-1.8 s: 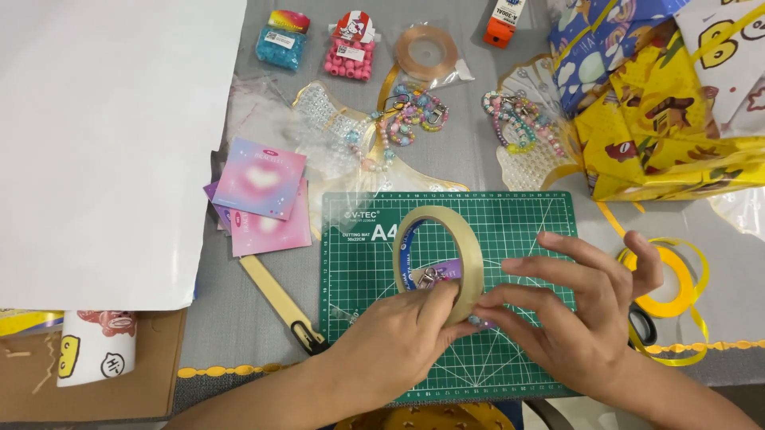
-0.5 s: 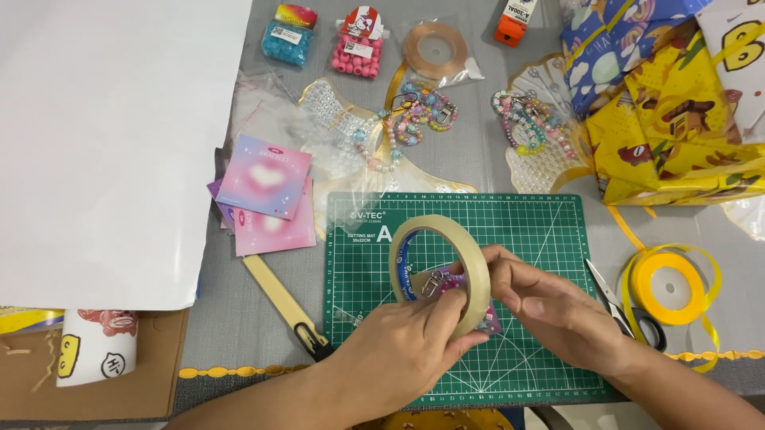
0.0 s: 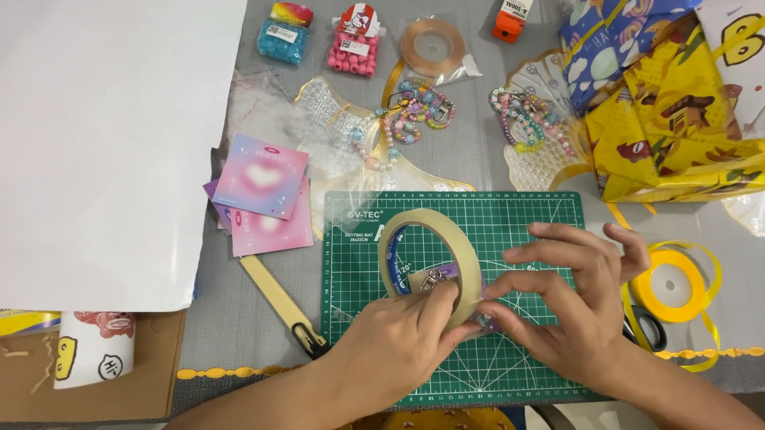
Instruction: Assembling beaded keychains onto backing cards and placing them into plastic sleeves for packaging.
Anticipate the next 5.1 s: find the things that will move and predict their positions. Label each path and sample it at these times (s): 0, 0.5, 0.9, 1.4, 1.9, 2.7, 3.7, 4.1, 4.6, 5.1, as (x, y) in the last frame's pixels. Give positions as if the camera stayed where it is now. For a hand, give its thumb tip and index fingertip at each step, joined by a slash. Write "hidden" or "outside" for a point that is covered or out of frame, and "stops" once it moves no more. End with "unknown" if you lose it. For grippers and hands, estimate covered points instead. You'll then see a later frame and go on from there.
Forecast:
roll of clear tape: (429, 269) (427, 264) (430, 272) (424, 268) (435, 281) (463, 334) (452, 336) (446, 326) (446, 330) (453, 329)
black-handled scissors: (643, 325) (643, 325) (643, 325) (643, 325) (643, 325) (643, 325) (643, 325) (625, 317) (610, 308) (604, 299)
yellow ribbon spool: (669, 284) (669, 284) (669, 284) (669, 284) (669, 284) (669, 284) (669, 284) (673, 281) (696, 268) (702, 271)
left hand: (476, 334)/(461, 290) (465, 317)/(462, 285) (471, 326)/(461, 297) (475, 329)/(458, 291) (503, 340)/(447, 309) (485, 404)/(490, 293) (491, 388)/(509, 302) (485, 377)/(500, 290) (480, 385)/(504, 294) (483, 384)/(516, 292)
right hand: (481, 301)/(499, 286) (482, 303)/(495, 290) (481, 314)/(495, 306) (485, 305)/(488, 293) (492, 306)/(503, 296) (534, 318)/(533, 320) (634, 347)/(644, 333) (637, 357)/(654, 321) (662, 278)/(664, 272) (662, 340)/(607, 280)

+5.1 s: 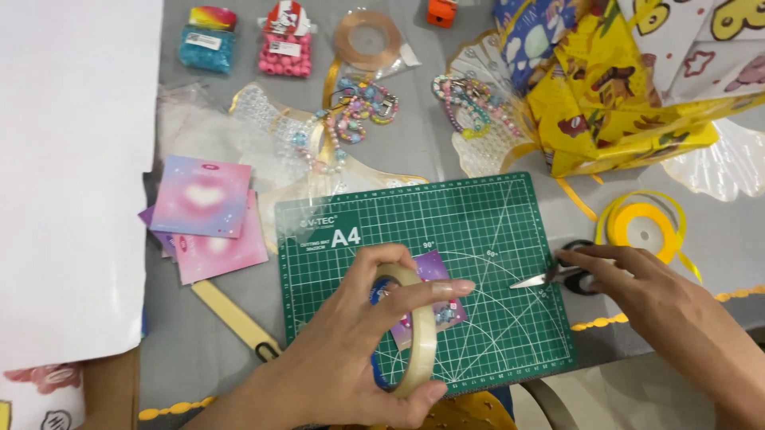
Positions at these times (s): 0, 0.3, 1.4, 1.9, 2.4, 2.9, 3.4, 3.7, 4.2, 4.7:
roll of clear tape: (403, 330) (408, 330) (420, 344) (420, 345) (416, 341) (414, 346) (405, 359) (419, 374) (662, 227) (639, 234)
black-handled scissors: (562, 271) (562, 283) (530, 349) (518, 350) (510, 349) (543, 249) (511, 228) stops
left hand: (438, 381)/(460, 284) (438, 388)/(461, 287) (448, 410)/(483, 313) (445, 410)/(484, 311) (444, 407)/(481, 304) (444, 408)/(463, 274) outside/(381, 262) (371, 292)/(429, 319) (455, 357)/(463, 286) (440, 331)/(478, 313)
right hand: (617, 303)/(562, 253) (586, 301)/(565, 261) (542, 396)/(505, 345) (524, 371)/(491, 344) (526, 356)/(488, 338) (558, 284)/(552, 222) (496, 340)/(482, 258) (451, 351)/(446, 305) (710, 215)/(710, 191) (505, 311)/(474, 281)

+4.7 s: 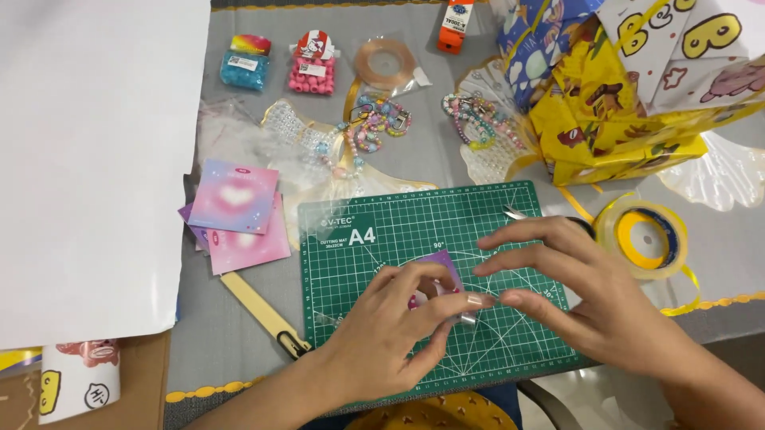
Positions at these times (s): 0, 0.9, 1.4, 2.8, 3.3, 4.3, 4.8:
purple backing card: (436, 284) (436, 284) (436, 284) (417, 303) (419, 304) (424, 301) (425, 297)
pink and blue beaded keychain: (435, 293) (435, 293) (435, 293) (421, 296) stops
left hand: (449, 319)/(484, 298) (369, 272)/(396, 254) (377, 287)/(379, 279) (374, 337)/(396, 300) (377, 337)/(397, 304) (388, 346)/(402, 307) (381, 339)/(390, 310)
right hand: (508, 295)/(479, 270) (469, 277)/(464, 278) (410, 279)/(410, 275) (394, 279)/(399, 277) (394, 275)/(400, 271) (388, 274)/(384, 242) (408, 260)/(402, 261)

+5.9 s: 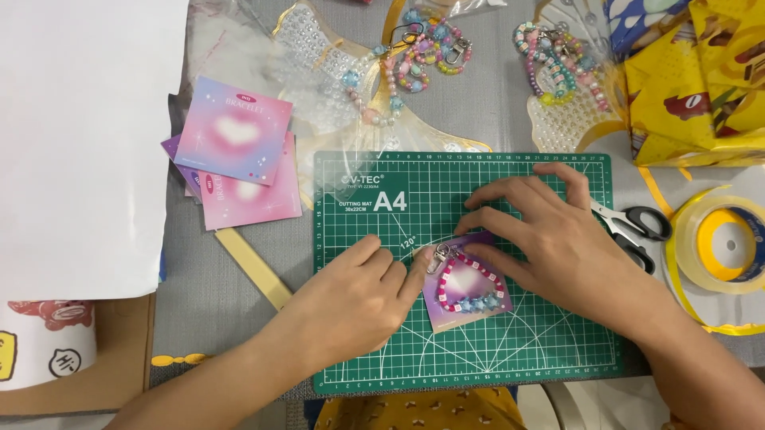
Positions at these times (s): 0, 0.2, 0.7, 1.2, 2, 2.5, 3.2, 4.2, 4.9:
left hand: (404, 283)/(432, 253) (401, 278)/(436, 251) (416, 309)/(426, 283) (417, 311)/(428, 281) (440, 340)/(452, 288) (418, 261)/(439, 245) (353, 226)/(378, 187) (292, 123)/(283, 72) (285, 102)/(263, 87)
right hand: (471, 249)/(465, 232) (472, 249)/(465, 229) (470, 247)/(465, 227) (473, 237)/(466, 228) (497, 249)/(509, 235) (509, 251)/(519, 244) (542, 216)/(552, 221) (549, 217)/(535, 226) (550, 216)/(534, 227)

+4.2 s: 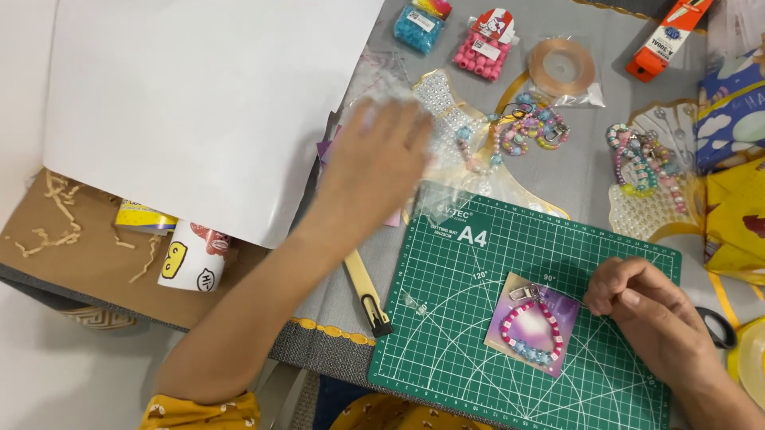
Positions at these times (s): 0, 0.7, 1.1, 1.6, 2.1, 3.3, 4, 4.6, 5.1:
clear plastic sleeve: (440, 161) (433, 156) (428, 148) (414, 142) (425, 150) (523, 269) (525, 250) (475, 270) (459, 254)
stack of pink heart cards: (331, 155) (331, 155) (331, 155) (378, 188) (386, 200) (370, 175) stops
left hand: (422, 158)/(428, 119) (411, 141)/(401, 126) (402, 98)/(400, 96) (363, 82)/(362, 83) (413, 110)/(395, 77) (501, 218)/(499, 199) (474, 198)/(487, 186) (439, 216)/(466, 227) (519, 337)/(519, 321)
right hand: (627, 293)/(611, 297) (628, 292)/(609, 298) (626, 292)/(607, 298) (621, 295)/(602, 301) (564, 303)/(559, 277) (686, 326)/(631, 238) (633, 305)/(628, 293) (538, 353)/(529, 338) (539, 368)/(523, 358)

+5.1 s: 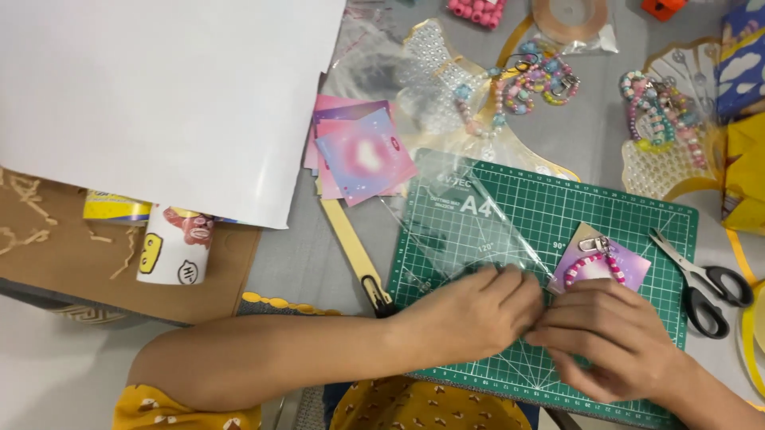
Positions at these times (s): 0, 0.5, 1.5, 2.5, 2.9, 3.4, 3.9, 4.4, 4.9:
clear plastic sleeve: (460, 227) (463, 211) (467, 215) (469, 219) (473, 217) (483, 216) (483, 244) (483, 248) (488, 250)
small clear plastic scrap: hidden hidden (739, 217) outside hidden hidden hidden hidden hidden
left hand: (527, 312)/(527, 295) (495, 321)/(515, 316) (520, 330)/(533, 285) (521, 325)/(533, 288) (520, 319)/(533, 283) (531, 345)/(547, 253) (468, 351)/(532, 238) (469, 338)/(529, 235) (488, 354)/(535, 239)
right hand: (549, 343)/(532, 334) (422, 286)/(421, 263) (740, 244)/(732, 228) outside outside outside (569, 299)/(572, 269) (557, 287)/(538, 272) (560, 275)/(544, 269)

